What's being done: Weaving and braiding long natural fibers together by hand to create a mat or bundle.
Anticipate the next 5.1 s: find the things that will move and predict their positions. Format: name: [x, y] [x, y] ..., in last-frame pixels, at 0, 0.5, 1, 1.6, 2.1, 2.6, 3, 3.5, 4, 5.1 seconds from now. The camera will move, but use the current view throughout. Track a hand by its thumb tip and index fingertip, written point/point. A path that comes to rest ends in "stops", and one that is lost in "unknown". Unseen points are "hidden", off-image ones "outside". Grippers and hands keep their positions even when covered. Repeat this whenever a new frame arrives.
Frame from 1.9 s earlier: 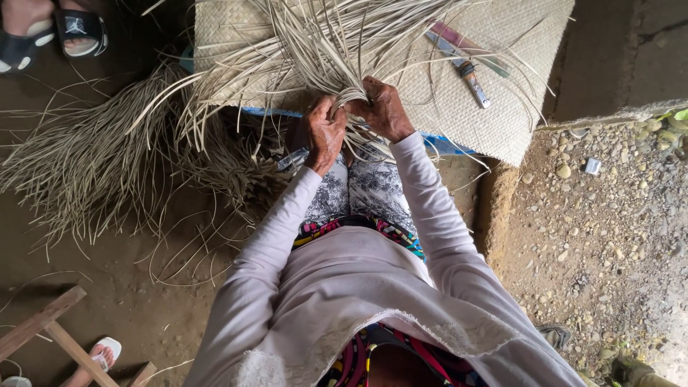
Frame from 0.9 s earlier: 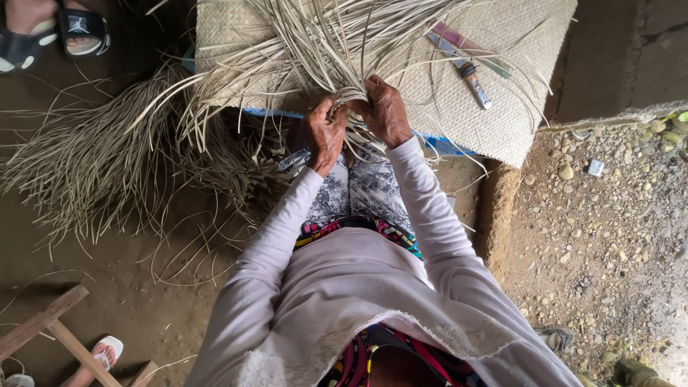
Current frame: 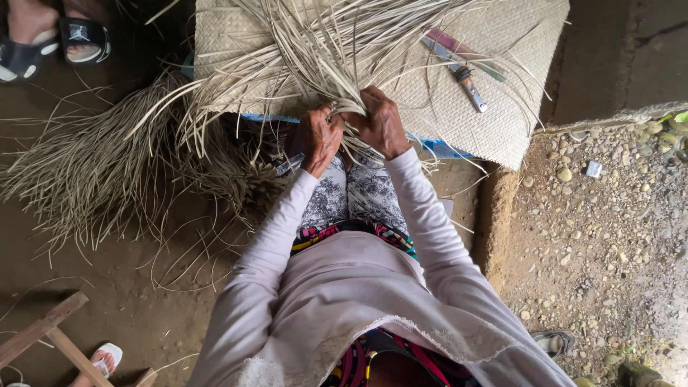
left hand: [340, 115]/[338, 119] [348, 108]/[345, 112] [344, 113]/[340, 115] [355, 109]/[346, 93] [344, 118]/[342, 116] [344, 112]/[343, 111] [350, 113]/[343, 115] [343, 115]/[340, 112] [344, 117]/[342, 120] [347, 119]/[347, 118]
right hand: [340, 113]/[359, 116] [347, 116]/[355, 114] [348, 123]/[368, 129] [354, 109]/[347, 103] [345, 111]/[352, 105] [344, 122]/[350, 110] [350, 121]/[357, 111] [369, 125]/[372, 125] [352, 110]/[356, 108] [346, 115]/[352, 103]

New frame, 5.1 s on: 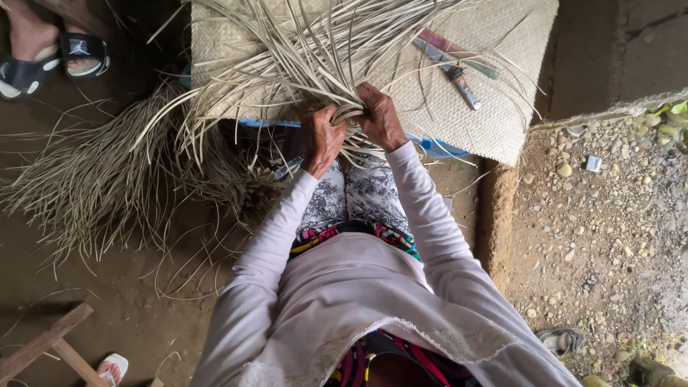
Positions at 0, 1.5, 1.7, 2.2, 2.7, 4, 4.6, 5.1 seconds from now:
left hand: [341, 120]/[341, 120] [343, 117]/[340, 118] [345, 119]/[342, 118] [345, 121]/[344, 120] [351, 118]/[348, 111] [346, 126]/[344, 120] [357, 121]/[353, 116] [355, 116]/[345, 122]
right hand: [338, 116]/[344, 104] [351, 124]/[367, 126] [359, 127]/[368, 128] [358, 114]/[357, 122] [353, 112]/[356, 103] [359, 126]/[372, 127] [354, 118]/[354, 114] [464, 78]/[467, 65]

